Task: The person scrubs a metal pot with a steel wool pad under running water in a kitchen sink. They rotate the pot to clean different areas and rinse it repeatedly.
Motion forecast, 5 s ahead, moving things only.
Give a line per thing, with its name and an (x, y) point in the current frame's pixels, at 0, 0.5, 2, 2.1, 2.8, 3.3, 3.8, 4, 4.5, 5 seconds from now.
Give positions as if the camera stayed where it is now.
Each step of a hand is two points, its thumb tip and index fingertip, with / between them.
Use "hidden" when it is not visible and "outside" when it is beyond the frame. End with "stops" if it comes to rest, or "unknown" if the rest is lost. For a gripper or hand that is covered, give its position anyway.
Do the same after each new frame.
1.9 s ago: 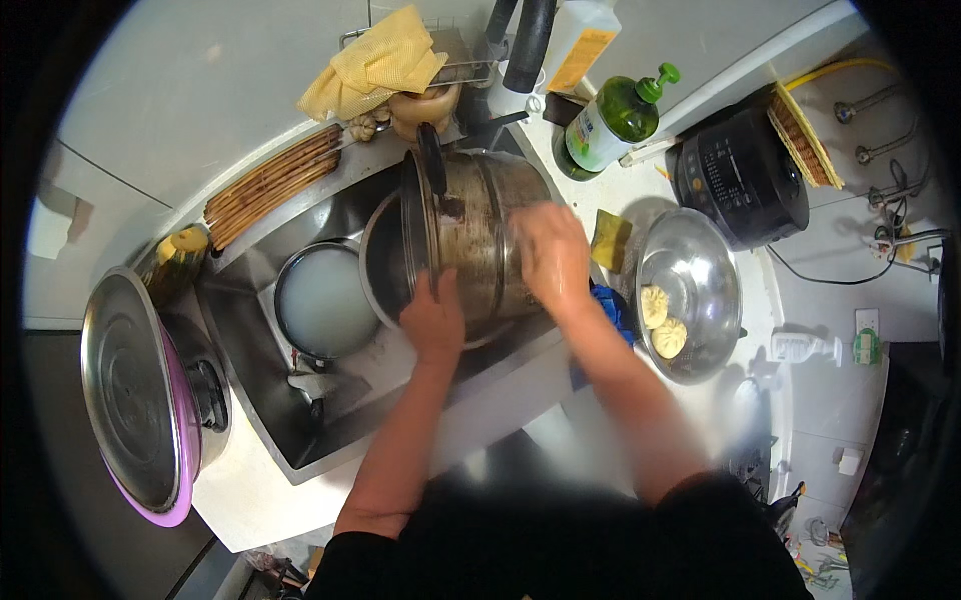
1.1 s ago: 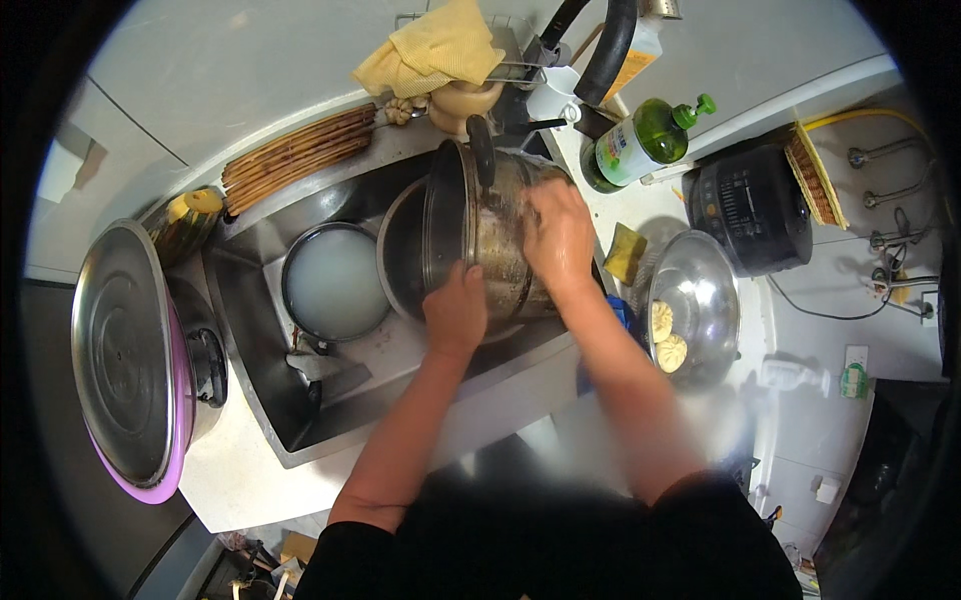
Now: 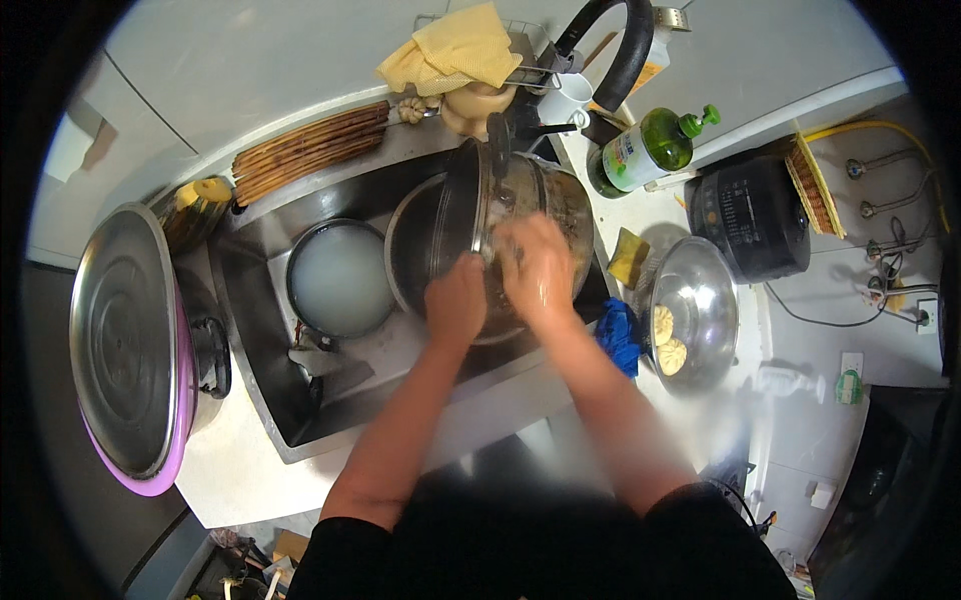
steel wool pad: (505, 240) (514, 198) (547, 223) (543, 230) (534, 188) (504, 218) (490, 191) (482, 213) (479, 232) hidden
left hand: (474, 261)/(477, 270) (471, 254)/(475, 265) (467, 248)/(466, 260) (467, 249)/(466, 260) (471, 249)/(473, 254) (470, 254)/(473, 261) (462, 256)/(462, 263) (458, 248)/(458, 258) (448, 251)/(451, 258) (432, 237)/(439, 245)
right hand: (507, 250)/(503, 236) (513, 209)/(509, 197) (541, 222)/(543, 203) (537, 236)/(540, 214) (540, 205)/(535, 185) (506, 236)/(501, 220) (489, 195)/(489, 180) (485, 224)/(474, 206) (492, 248)/(473, 235) (468, 262)/(459, 255)

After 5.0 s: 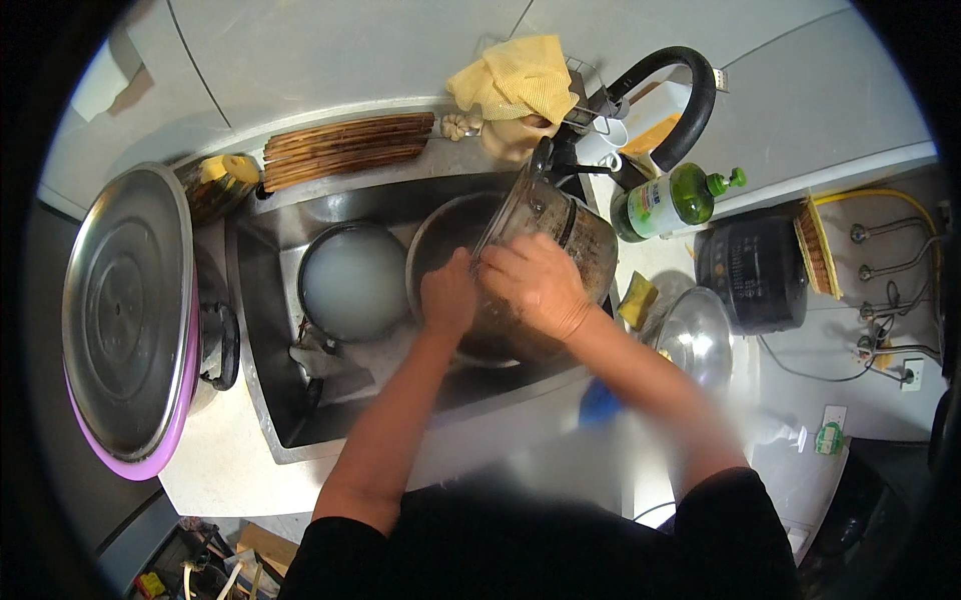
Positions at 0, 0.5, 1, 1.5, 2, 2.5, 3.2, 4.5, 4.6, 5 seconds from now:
steel wool pad: hidden hidden hidden hidden hidden (514, 289) (497, 278) (527, 251) (524, 249) (534, 222)
left hand: (463, 255)/(467, 264) (469, 257)/(468, 276) (471, 261)/(474, 270) (474, 267)/(475, 275) (473, 267)/(473, 275) (465, 250)/(478, 267) (436, 256)/(488, 272) (472, 258)/(475, 279) stops
right hand: (502, 287)/(494, 279) (515, 262)/(504, 255) (510, 276)/(490, 264) (513, 285)/(492, 279) (523, 272)/(501, 256) (506, 331)/(495, 318) (506, 312)/(484, 299) (521, 284)/(507, 265) (516, 276)/(504, 256) (537, 245)/(521, 226)

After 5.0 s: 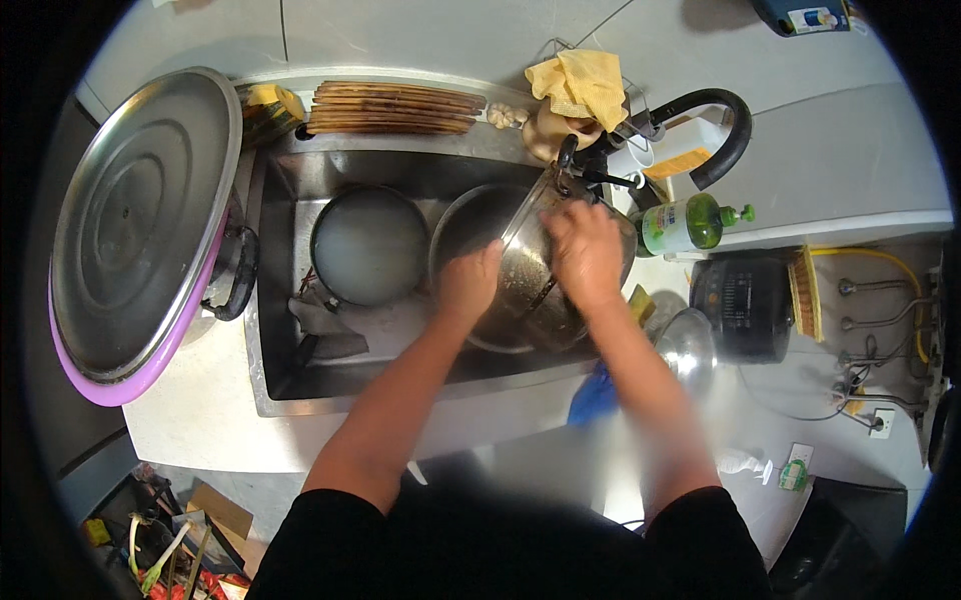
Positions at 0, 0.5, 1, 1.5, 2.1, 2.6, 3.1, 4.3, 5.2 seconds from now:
large steel pot with black handles: (560, 262) (555, 263) (553, 261) (542, 259) (526, 261) (533, 269) (546, 262) (551, 265) (555, 262)
steel wool pad: (559, 217) (588, 212) (585, 210) (581, 208) hidden hidden (604, 243) stops
small metal scraper with black handle: hidden hidden hidden hidden hidden (811, 3) hidden (547, 256) (546, 253)
left hand: (495, 243)/(493, 259) (520, 260)/(519, 259) (521, 261)/(519, 257) (495, 262)/(499, 261) (459, 295)/(452, 282) (458, 296)/(457, 292) (479, 260)/(476, 259) (506, 248)/(501, 247) (512, 250)/(501, 242)
right hand: (560, 238)/(549, 218) (581, 226)/(584, 208) (580, 225)/(584, 208) (569, 231)/(582, 207) (776, 142)/(776, 140) (805, 2)/(811, 1) unknown

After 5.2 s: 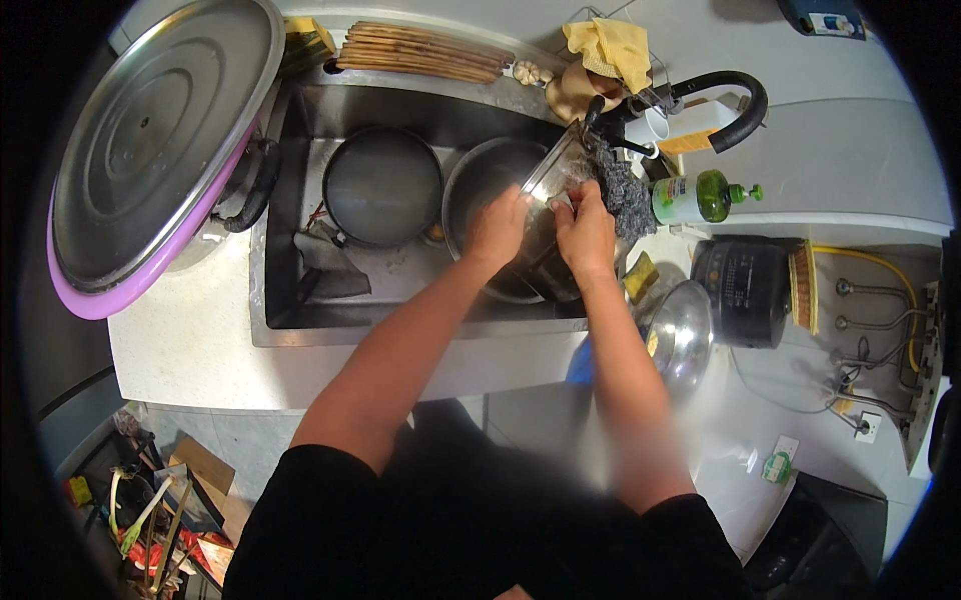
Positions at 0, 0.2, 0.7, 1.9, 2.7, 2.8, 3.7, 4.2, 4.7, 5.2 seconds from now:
small metal scraper with black handle: (563, 202) (563, 202) (567, 204) (560, 225) (551, 226) (551, 226) (549, 224) (549, 218) (565, 247) (639, 259)
right hand: (560, 205)/(575, 196) (560, 203)/(575, 196) (563, 203)/(578, 195) (549, 241)/(567, 224) (539, 227)/(547, 228) (539, 228)/(547, 229) (537, 226)/(547, 228) (539, 219)/(550, 220) (554, 252)/(560, 251) (634, 257)/(638, 255)

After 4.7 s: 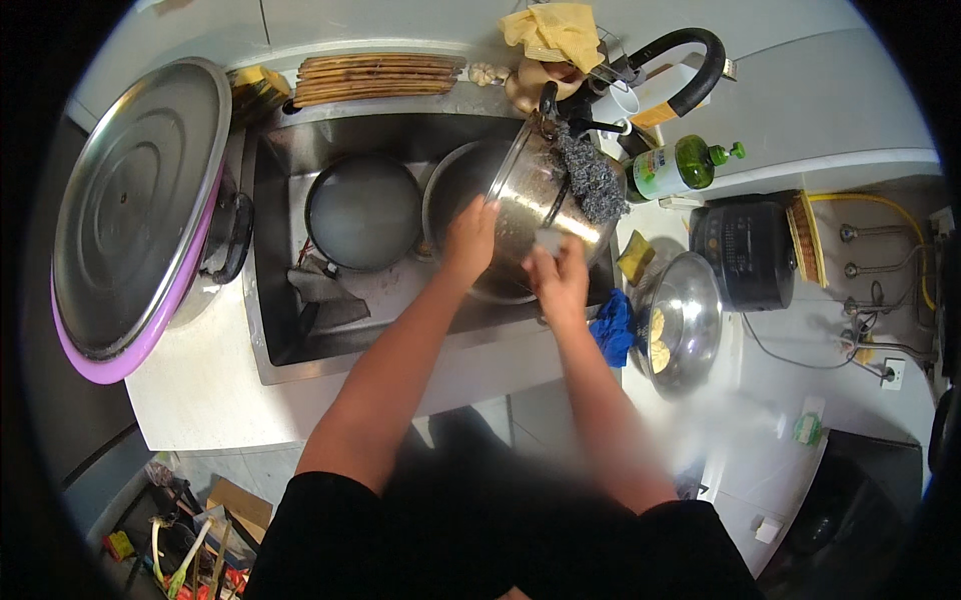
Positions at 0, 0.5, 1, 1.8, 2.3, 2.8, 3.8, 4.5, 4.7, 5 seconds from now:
steel wool pad: (592, 175) (592, 175) (592, 175) (581, 260) (587, 231) (599, 223) (595, 233) (592, 223) (592, 238) (589, 215)
small metal scraper with black handle: (548, 242) (633, 239) (632, 243) (640, 251) stops
left hand: (494, 200)/(487, 208) (492, 200)/(483, 200) (489, 201)/(482, 209) (512, 149)/(495, 161) (512, 149)/(493, 165) (512, 150)/(493, 165) (514, 153)/(496, 166) stops
right hand: (537, 249)/(544, 246) (627, 238)/(631, 235) (653, 228)/(656, 223) (567, 273)/(586, 248) (578, 246)/(588, 227) (589, 237)/(597, 217) (583, 248)/(592, 233) (584, 236)/(591, 218) (585, 253)/(594, 236) (578, 223)/(588, 209)

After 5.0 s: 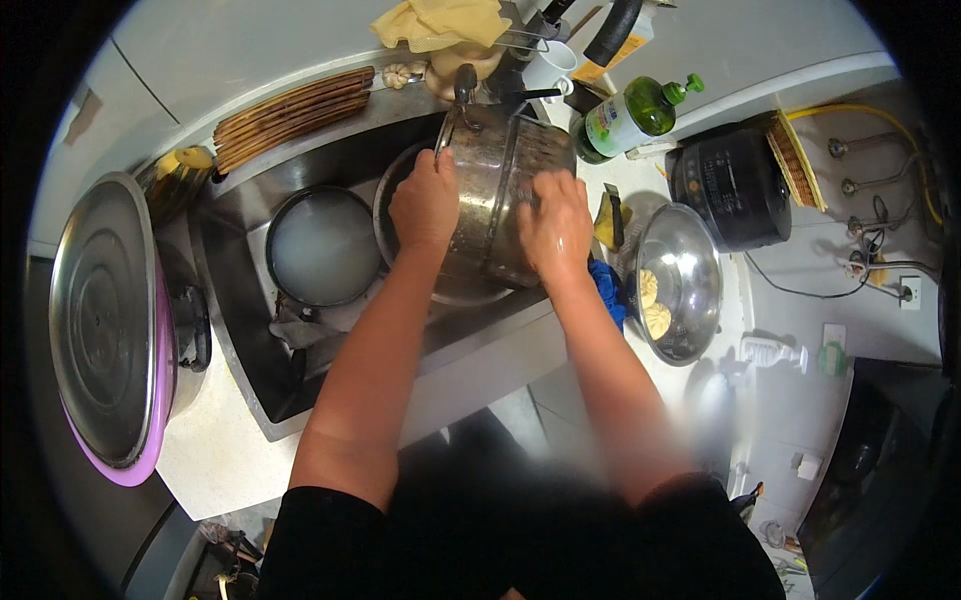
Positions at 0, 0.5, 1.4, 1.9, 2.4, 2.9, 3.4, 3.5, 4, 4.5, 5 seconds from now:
large steel pot with black handles: (503, 196) (503, 200) (492, 201) (468, 193) (448, 197) (449, 193) (441, 195) (436, 198) (440, 201) (440, 200) (450, 194)
steel wool pad: (536, 198) (527, 193) (558, 185) (539, 189) (501, 238) (505, 183) (506, 207) (486, 207) (482, 207) (476, 254) (505, 252)
left hand: (448, 151)/(435, 169) (445, 151)/(433, 169) (436, 152)/(424, 169) (401, 150)/(390, 166) (361, 156)/(357, 167) (370, 149)/(356, 157) (362, 147)/(345, 152) (357, 150)/(344, 156) (363, 150)/(351, 157) (357, 149)/(347, 154) (371, 142)/(361, 152)
right hand: (530, 208)/(534, 191) (523, 208)/(527, 190) (561, 190)/(563, 174) (549, 188)/(552, 178) (521, 238)/(526, 227) (526, 186)/(531, 179) (533, 202)/(536, 202) (511, 213)/(518, 206) (514, 217)/(523, 206) (504, 258)/(512, 247) (528, 238)/(533, 232)

